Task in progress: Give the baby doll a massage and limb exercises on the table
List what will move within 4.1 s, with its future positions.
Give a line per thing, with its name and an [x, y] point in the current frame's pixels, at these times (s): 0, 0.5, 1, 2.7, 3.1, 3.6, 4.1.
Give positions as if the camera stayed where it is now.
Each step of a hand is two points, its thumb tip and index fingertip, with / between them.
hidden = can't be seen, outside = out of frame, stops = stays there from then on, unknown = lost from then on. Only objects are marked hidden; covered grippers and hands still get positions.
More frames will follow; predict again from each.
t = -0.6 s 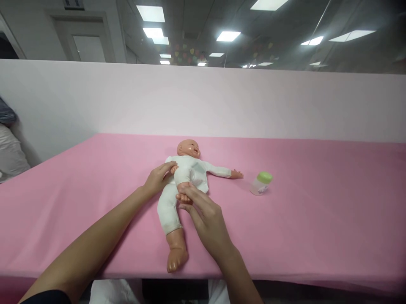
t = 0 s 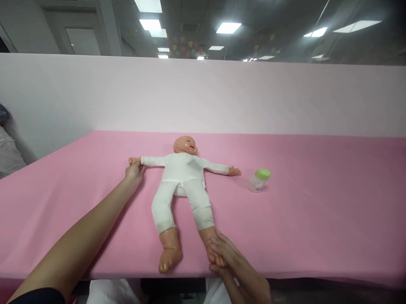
left hand: [141, 159]/[139, 158] [164, 159]/[162, 152] [161, 159]/[159, 153] [142, 160]/[140, 160] [151, 154]/[147, 152] [164, 164]/[165, 157] [142, 158]/[140, 159]
right hand: [218, 260]/[211, 246] [202, 213]/[191, 198] [204, 220]/[197, 203] [211, 262]/[206, 253] [207, 237]/[202, 223] [192, 215]/[185, 202] [214, 263]/[206, 254]

